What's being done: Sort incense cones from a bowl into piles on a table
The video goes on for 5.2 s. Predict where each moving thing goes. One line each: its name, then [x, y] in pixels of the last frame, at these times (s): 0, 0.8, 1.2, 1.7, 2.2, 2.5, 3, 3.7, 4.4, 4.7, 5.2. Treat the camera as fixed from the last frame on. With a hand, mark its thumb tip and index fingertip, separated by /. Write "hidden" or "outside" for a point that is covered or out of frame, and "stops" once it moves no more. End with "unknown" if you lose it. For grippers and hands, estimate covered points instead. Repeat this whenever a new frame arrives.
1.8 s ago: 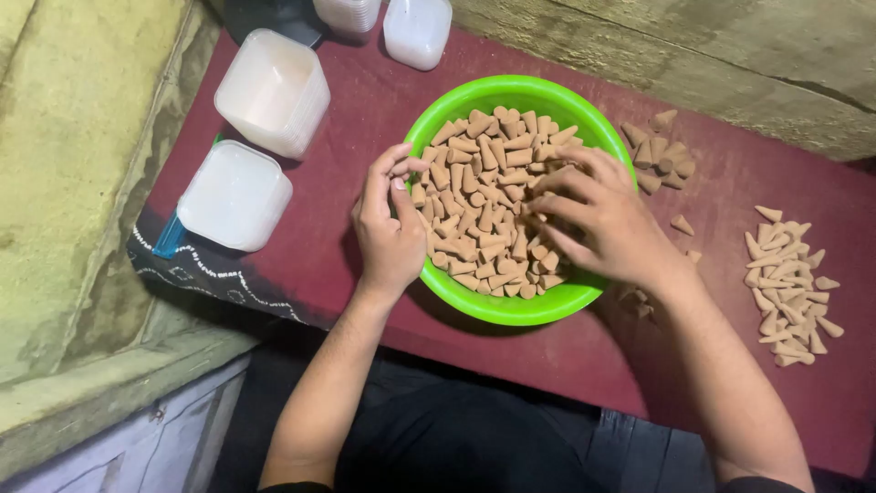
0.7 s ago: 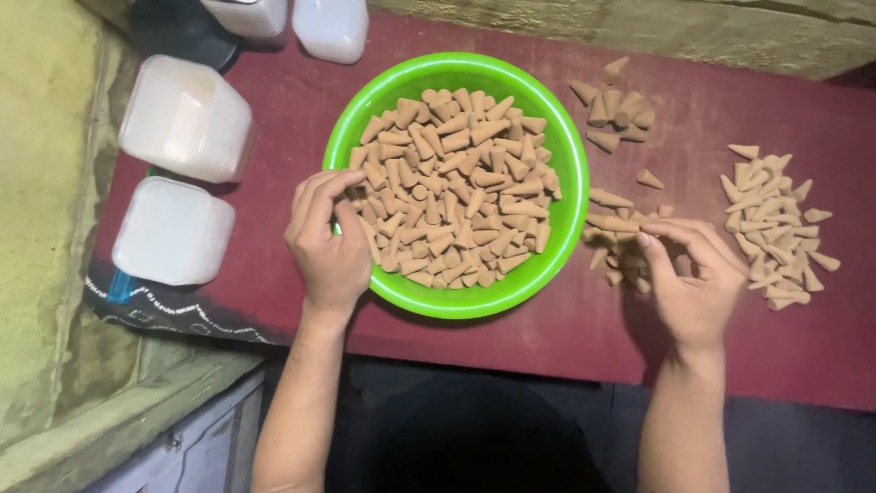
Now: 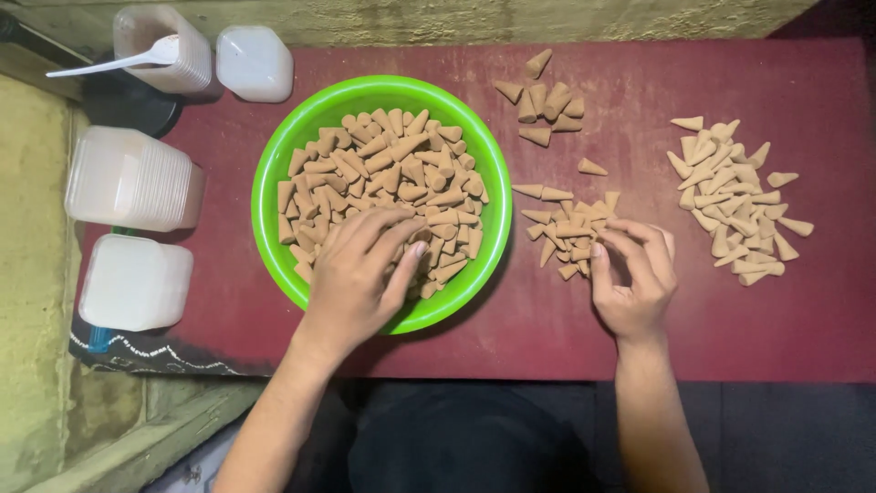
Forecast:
tan incense cone: hidden hidden [531, 306] [609, 241] stops
left hand: [421, 247]/[424, 225] [453, 239]/[455, 235] [519, 312]/[533, 308] [457, 264]/[456, 242] [393, 243]/[387, 215] [433, 224]/[437, 200] [418, 190]/[425, 176] [429, 197]/[427, 196] [427, 203]/[415, 196] [443, 248]/[442, 242] [495, 267]/[499, 259]
right hand: [595, 240]/[597, 233] [594, 263]/[589, 258] [533, 310]/[536, 307] [612, 251]/[614, 240] [614, 266]/[616, 256] [616, 264]/[616, 254] [616, 261]/[615, 249] [614, 259]/[614, 250] [615, 261]/[613, 252] [607, 278]/[601, 269] [548, 298]/[560, 281]

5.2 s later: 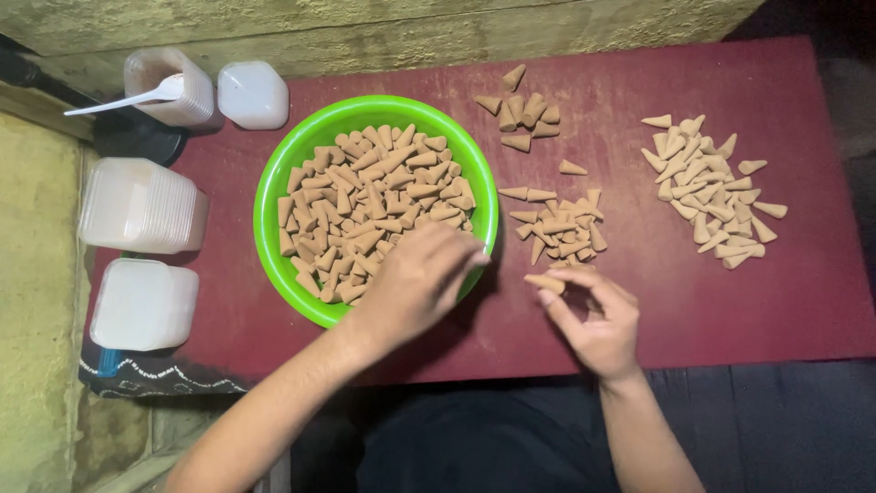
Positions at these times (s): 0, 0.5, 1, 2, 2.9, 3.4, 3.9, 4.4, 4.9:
tan incense cone: [545, 283] [595, 236] [596, 228] hidden hidden hidden hidden hidden hidden
tan incense cone: hidden hidden [484, 257] [578, 231] hidden hidden hidden hidden hidden
left hand: [484, 261]/[487, 253] [440, 185]/[440, 179] [478, 266]/[484, 244] [424, 265]/[421, 215] [402, 173]/[402, 156] [398, 173]/[395, 155] [396, 164]/[392, 152] [391, 156]/[396, 140] [388, 180]/[397, 168]
right hand: [539, 291]/[548, 273] [592, 246]/[602, 235] [545, 281]/[547, 259] [587, 246]/[588, 243] [557, 258]/[554, 251] [511, 239]/[511, 230] [519, 230]/[525, 198] [559, 243]/[558, 229] [597, 231]/[591, 228]

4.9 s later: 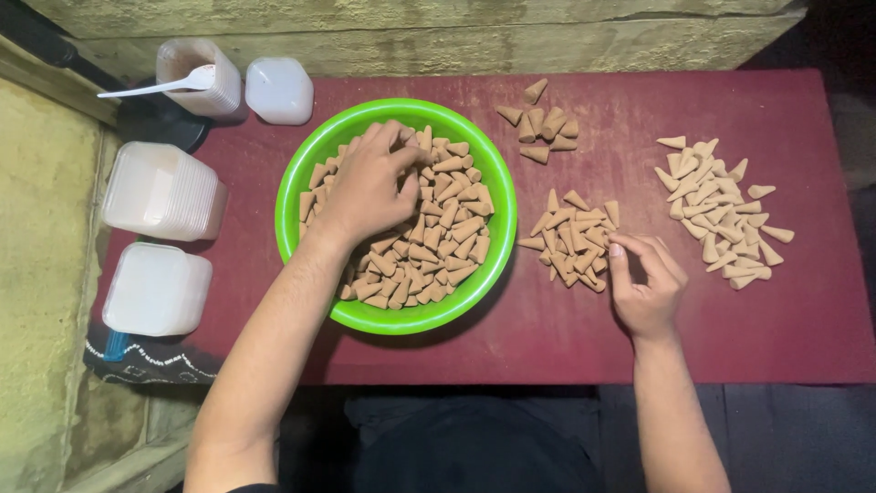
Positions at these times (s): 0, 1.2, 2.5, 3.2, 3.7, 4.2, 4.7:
tan incense cone: hidden hidden hidden hidden [547, 293] [594, 251] [593, 249]
left hand: [412, 179]/[421, 168] [435, 205]/[436, 194] [441, 191]/[455, 165] [478, 248]/[506, 224] [483, 286]/[503, 282] [353, 177]/[343, 158] [358, 164]/[359, 153]
right hand: [614, 241]/[609, 238] [612, 243]/[606, 238] [612, 247]/[606, 245] [604, 255]/[600, 250] [542, 302]/[552, 293] [599, 259]/[604, 256] [597, 259]/[601, 256]

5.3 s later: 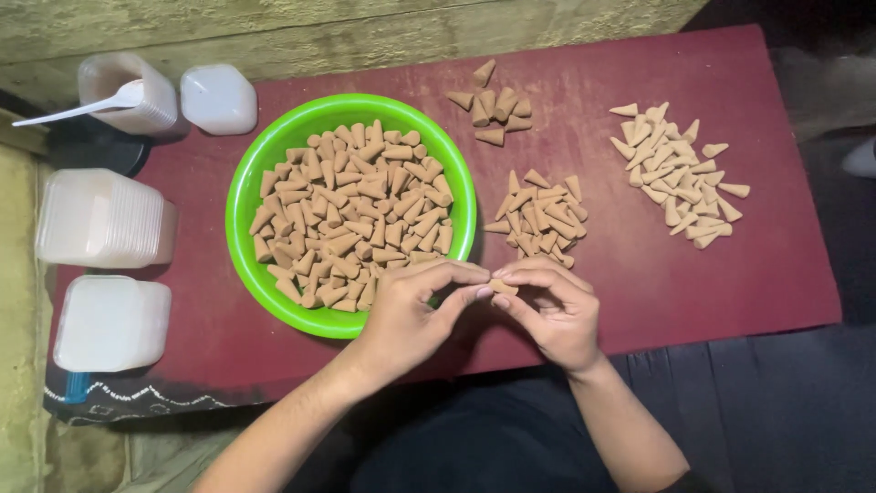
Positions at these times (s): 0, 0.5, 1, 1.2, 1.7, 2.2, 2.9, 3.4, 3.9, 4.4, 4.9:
left hand: [486, 286]/[492, 285] [359, 253]/[355, 247] [226, 265]/[256, 246] [223, 270]/[249, 244] [220, 269]/[193, 249] [223, 269]/[204, 249] [281, 229]/[284, 232] [293, 217]/[285, 229] [285, 208]/[282, 215] [346, 262]/[340, 245] [440, 316]/[436, 298]
right hand: [493, 294]/[504, 276] [558, 230]/[555, 224] [495, 244]/[491, 228] [399, 258]/[386, 241] [309, 204]/[297, 171] [341, 217]/[336, 204] [523, 238]/[523, 231] [536, 245]/[537, 215] [542, 253]/[547, 223] [556, 250]/[561, 227] [515, 309]/[519, 280]

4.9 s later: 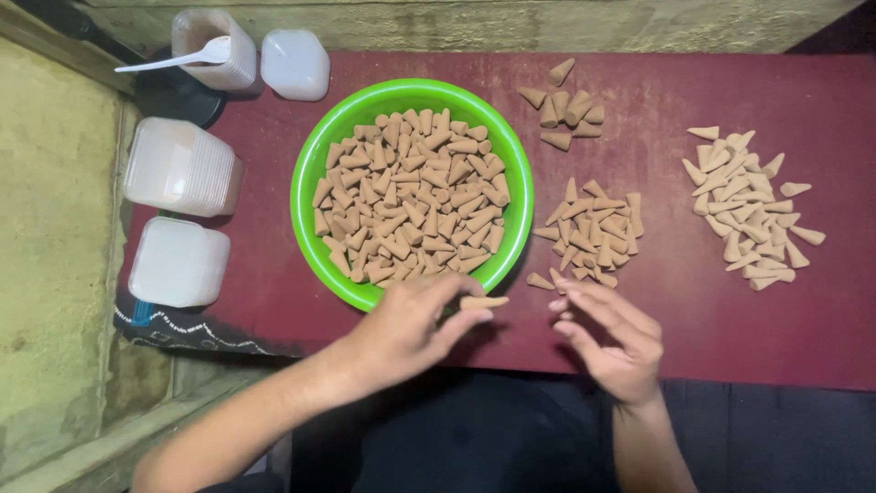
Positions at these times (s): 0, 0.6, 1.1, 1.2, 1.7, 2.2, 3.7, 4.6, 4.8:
tan incense cone: [483, 301] [570, 264] hidden hidden hidden hidden hidden hidden hidden
tan incense cone: hidden hidden hidden hidden hidden hidden [375, 208] [577, 242] [581, 252]
left hand: [484, 317]/[482, 299] [463, 299]/[463, 279] [361, 248]/[360, 236] [383, 249]/[380, 230] [384, 217]/[382, 219] [430, 282]/[435, 276] [369, 219]/[371, 208] [392, 181]/[389, 182] [396, 174]/[384, 179]
right hand: [555, 321]/[565, 294] [581, 273]/[580, 272] [575, 258]/[577, 258] [560, 261]/[562, 260] [506, 272]/[502, 274] [467, 274]/[463, 274] [553, 253]/[549, 243] [592, 247]/[591, 249] [601, 253]/[600, 251]

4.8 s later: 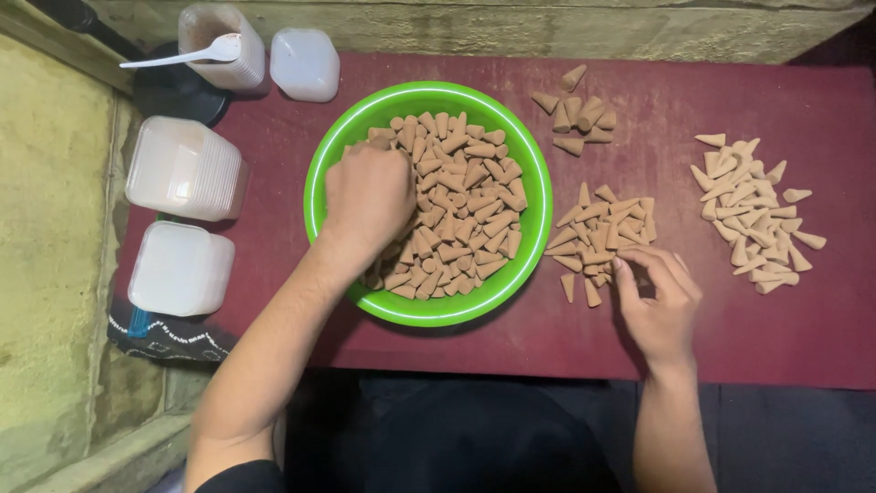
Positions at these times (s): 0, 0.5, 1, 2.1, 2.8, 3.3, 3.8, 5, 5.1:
left hand: [410, 176]/[397, 181] [411, 173]/[398, 184] [546, 258]/[559, 248] [380, 159]/[382, 146] [434, 161]/[448, 137] [436, 209]/[434, 202] [457, 184]/[467, 171] [494, 221]/[500, 200] [493, 221]/[494, 205]
right hand: [618, 257]/[618, 256] [620, 258]/[619, 259] [540, 278]/[553, 256] [583, 282]/[582, 273] [575, 286]/[573, 257] [586, 271]/[590, 246] [588, 271]/[594, 247] [596, 268]/[602, 248] [596, 267]/[601, 248]

